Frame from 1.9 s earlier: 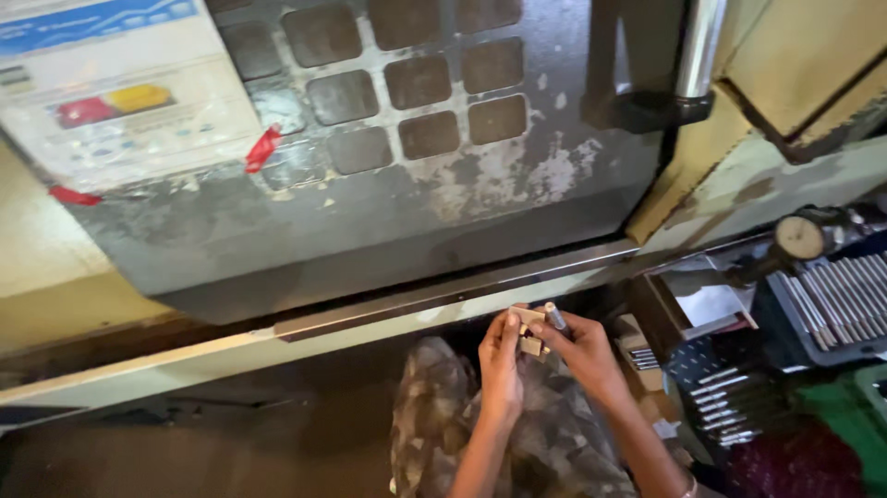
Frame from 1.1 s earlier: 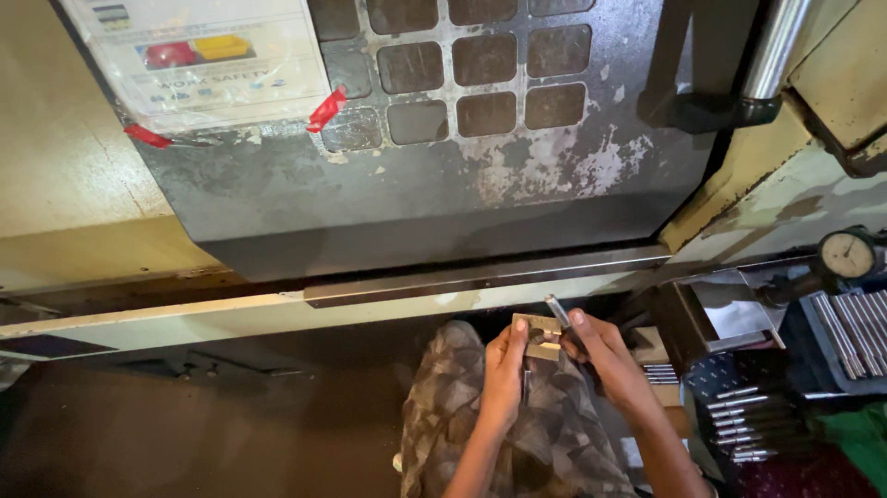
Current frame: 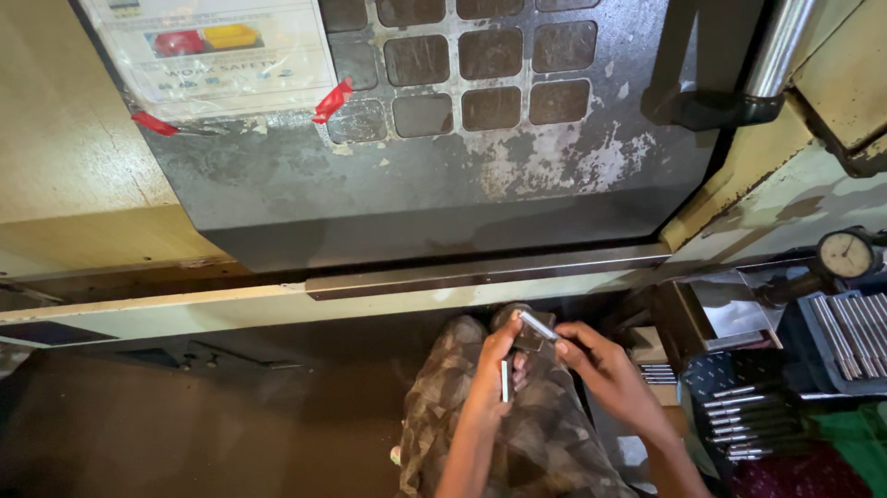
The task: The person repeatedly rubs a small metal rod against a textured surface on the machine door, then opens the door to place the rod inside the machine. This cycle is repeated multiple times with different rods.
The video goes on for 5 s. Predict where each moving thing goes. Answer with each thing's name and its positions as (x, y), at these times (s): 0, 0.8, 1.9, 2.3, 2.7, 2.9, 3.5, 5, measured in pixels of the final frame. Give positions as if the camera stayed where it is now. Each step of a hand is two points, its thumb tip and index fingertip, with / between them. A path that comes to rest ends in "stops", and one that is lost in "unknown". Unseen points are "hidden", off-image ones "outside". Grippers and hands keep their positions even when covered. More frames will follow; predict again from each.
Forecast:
machined steel rod: (543, 329) (567, 349) (571, 347) (604, 311) (561, 316) (548, 329) (551, 344) (545, 364)
flat metal snap gauge: (531, 340) (551, 355) (514, 303) (509, 365) (519, 374) (525, 381) (515, 385) (520, 400)
flat metal snap gauge: (504, 380) (529, 389) (540, 338) (565, 335) (544, 335) (544, 337) (549, 347) (544, 349)
left hand: (512, 321)/(526, 340) (541, 323)/(553, 346) (506, 314)/(516, 307) (508, 311)/(517, 333) (529, 315)/(545, 341) (522, 315)/(541, 340) (542, 320)/(556, 352) (529, 328)/(538, 352)
right hand: (561, 346)/(552, 346) (558, 364)/(552, 345) (555, 342)/(555, 334) (589, 323)/(582, 325) (573, 328)/(562, 328) (565, 337)/(557, 333) (565, 357)/(555, 370) (531, 375)/(526, 377)

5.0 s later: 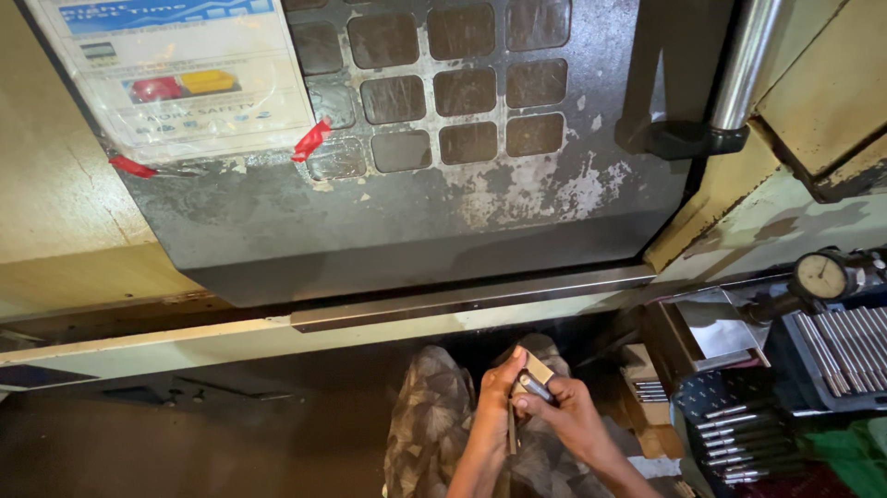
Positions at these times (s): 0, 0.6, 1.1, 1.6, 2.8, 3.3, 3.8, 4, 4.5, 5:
machined steel rod: (536, 389) (563, 370) (525, 363) (530, 394) (758, 354) (736, 341) (702, 347) (717, 341) (732, 329) (736, 324)
flat metal snap gauge: (511, 429) (487, 409) hidden hidden hidden hidden hidden hidden hidden hidden
flat metal snap gauge: (534, 375) (502, 364) (499, 390) hidden hidden hidden hidden hidden hidden hidden
left hand: (517, 353)/(528, 378) (489, 339)/(503, 365) (478, 340)/(498, 353) (521, 335)/(524, 331) (634, 380)/(643, 382) (626, 398)/(632, 399) (614, 392)/(621, 392) (611, 390)/(618, 391) stops
right hand: (522, 400)/(518, 403) (536, 376)/(543, 388) (519, 374)/(528, 364) (530, 405)/(541, 367) (752, 360)/(761, 355) (713, 343)/(720, 332) (687, 348)/(693, 341) (696, 346)/(701, 339) (712, 334)/(720, 332) (714, 330)/(720, 326)

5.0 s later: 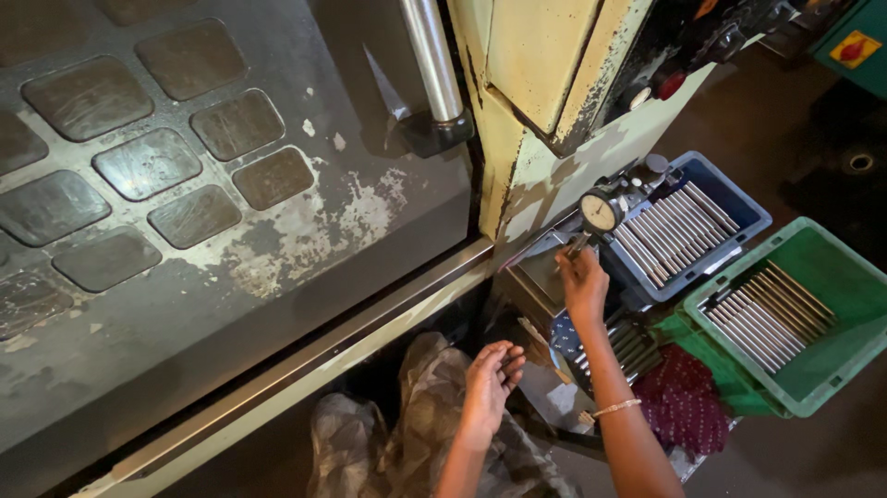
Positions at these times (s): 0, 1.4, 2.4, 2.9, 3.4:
slim steel rod: hidden hidden (520, 348) (455, 347) (314, 169)
left hand: (498, 350)/(505, 347) (587, 351)/(574, 343) (502, 360)/(497, 345) (374, 320)/(383, 319) (208, 186)/(150, 160)
right hand: (561, 260)/(565, 254) (619, 335)/(616, 333) (530, 338)/(517, 351) (444, 337)/(419, 338) (288, 160)/(272, 134)

